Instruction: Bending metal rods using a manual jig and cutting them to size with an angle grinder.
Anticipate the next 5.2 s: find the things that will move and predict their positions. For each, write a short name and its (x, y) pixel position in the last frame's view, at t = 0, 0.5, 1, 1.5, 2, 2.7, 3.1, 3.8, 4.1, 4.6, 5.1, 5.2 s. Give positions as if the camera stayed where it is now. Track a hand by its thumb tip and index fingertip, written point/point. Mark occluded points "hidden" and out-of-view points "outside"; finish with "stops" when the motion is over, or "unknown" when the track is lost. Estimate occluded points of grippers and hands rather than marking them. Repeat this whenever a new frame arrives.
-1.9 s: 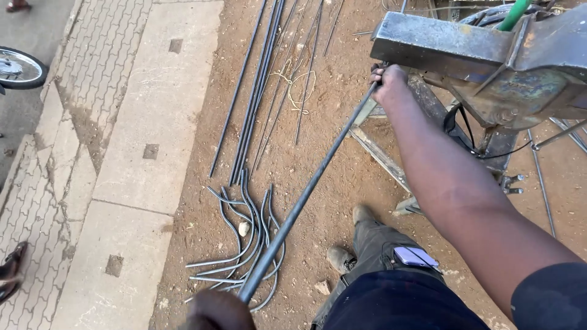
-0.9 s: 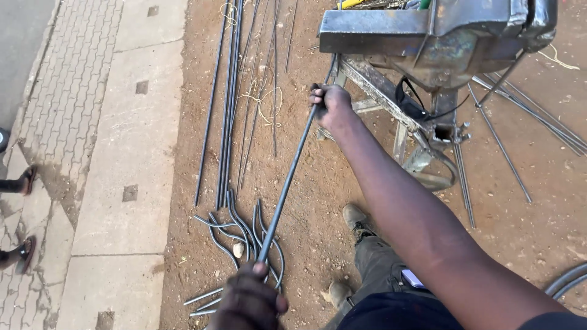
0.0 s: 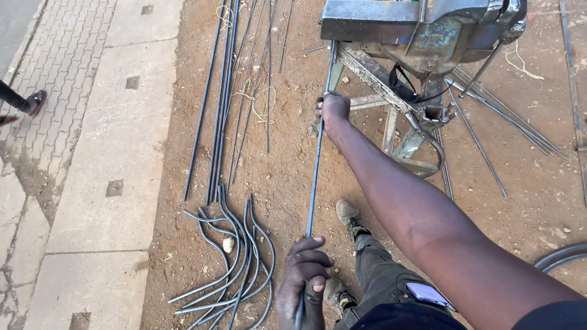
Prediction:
long steel rod: (316, 165) (314, 157) (315, 149) (319, 149) (318, 156) (319, 147) (320, 139) (320, 144) (319, 143) (318, 145) (317, 159) (315, 155)
left hand: (316, 282)/(329, 276) (308, 248)/(325, 218) (313, 213)/(325, 199) (313, 252)/(322, 237) (313, 268)/(312, 252) (313, 238)/(319, 229) (312, 222)/(319, 217) (317, 240)/(316, 231) (311, 245)/(309, 232) (313, 248)/(308, 234) unknown
right hand: (326, 100)/(321, 97) (329, 88)/(321, 80) (331, 84)/(322, 78) (328, 91)/(325, 88) (324, 106)/(320, 102) (326, 90)/(321, 84) (329, 79)/(325, 76) (329, 85)/(323, 81) (328, 91)/(323, 84) (324, 95)/(323, 90) (328, 93)/(320, 91) (326, 96)/(318, 95)

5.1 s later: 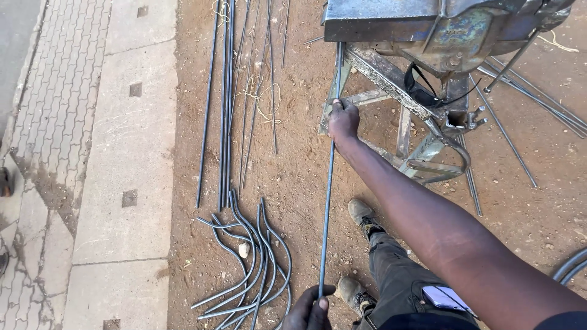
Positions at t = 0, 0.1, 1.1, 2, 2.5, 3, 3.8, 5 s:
right hand: (337, 102)/(328, 100) (336, 106)/(326, 105) (335, 104)/(325, 108) (337, 109)/(328, 116) (332, 115)/(324, 118) (333, 125)/(324, 129) (331, 126)/(320, 132) (334, 145)/(326, 149)

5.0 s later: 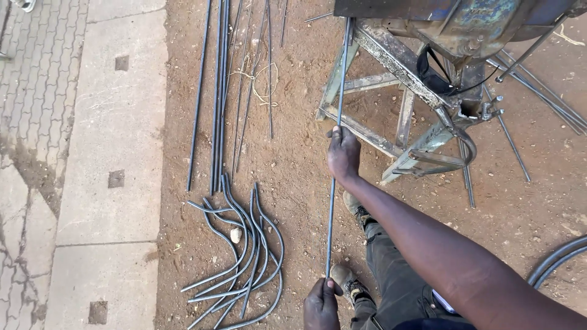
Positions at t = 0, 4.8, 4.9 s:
long steel rod: (334, 165) outside outside
right hand: (335, 132)/(327, 135) outside outside

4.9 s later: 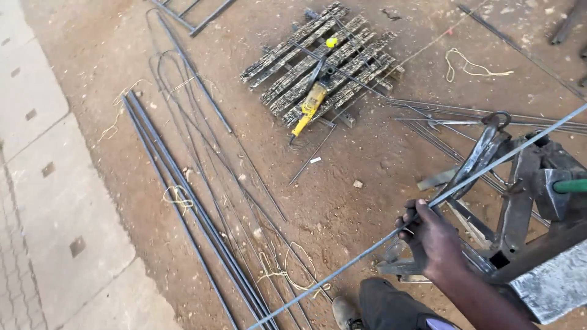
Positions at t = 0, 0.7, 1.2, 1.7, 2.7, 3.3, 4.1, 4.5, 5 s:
long steel rod: (422, 212) (379, 132) (337, 107) (340, 70) (328, 98) (324, 85) (331, 88) stops
right hand: (420, 203)/(410, 206) (401, 86)/(389, 89) (400, 60)/(393, 61) (413, 47)/(405, 47) (384, 118)/(382, 116) (354, 94)/(349, 94) (362, 97)/(364, 93) (364, 99)/(363, 94) (361, 83)/(361, 82)

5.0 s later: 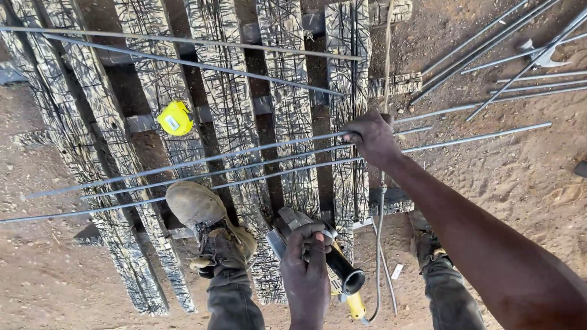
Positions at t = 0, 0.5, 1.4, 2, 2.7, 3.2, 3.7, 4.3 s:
long steel rod: (280, 172) (280, 172) (280, 172) (280, 172) (280, 172) (280, 172) (280, 172) (295, 166)
cut steel rod: (266, 147) (258, 134) (256, 123) stops
shorter cut steel rod: (260, 164) (260, 164) (335, 155) (364, 155) (363, 154) (355, 155) (345, 153) (356, 153)
left hand: (319, 238)/(323, 229) (322, 234)/(326, 228) (332, 239)/(337, 233) (334, 241)/(337, 234) (337, 240)/(341, 235) (337, 239)/(343, 235) (265, 169)/(267, 159) (262, 176)/(269, 170)
right hand: (345, 135)/(341, 132) (344, 128)/(338, 113) (415, 143)/(404, 139) (445, 145)/(428, 140) (437, 152)/(422, 142) (399, 157)/(393, 147) stops

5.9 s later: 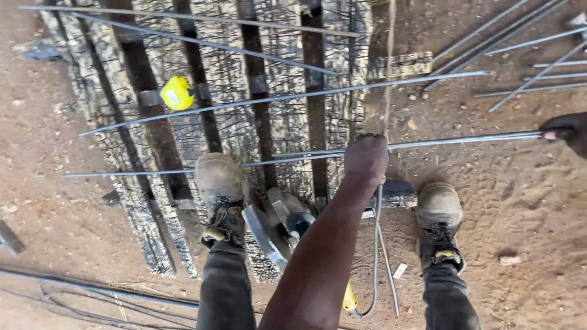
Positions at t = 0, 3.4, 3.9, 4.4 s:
long steel rod: (307, 159) (373, 98) stops
shorter cut steel rod: (408, 144) (398, 107) stops
yellow angle grinder: (307, 240) (301, 238) (297, 238) (321, 255)
left hand: (390, 153)/(380, 153) (315, 218)/(303, 209) (315, 210)/(298, 206) (329, 256)/(321, 254)

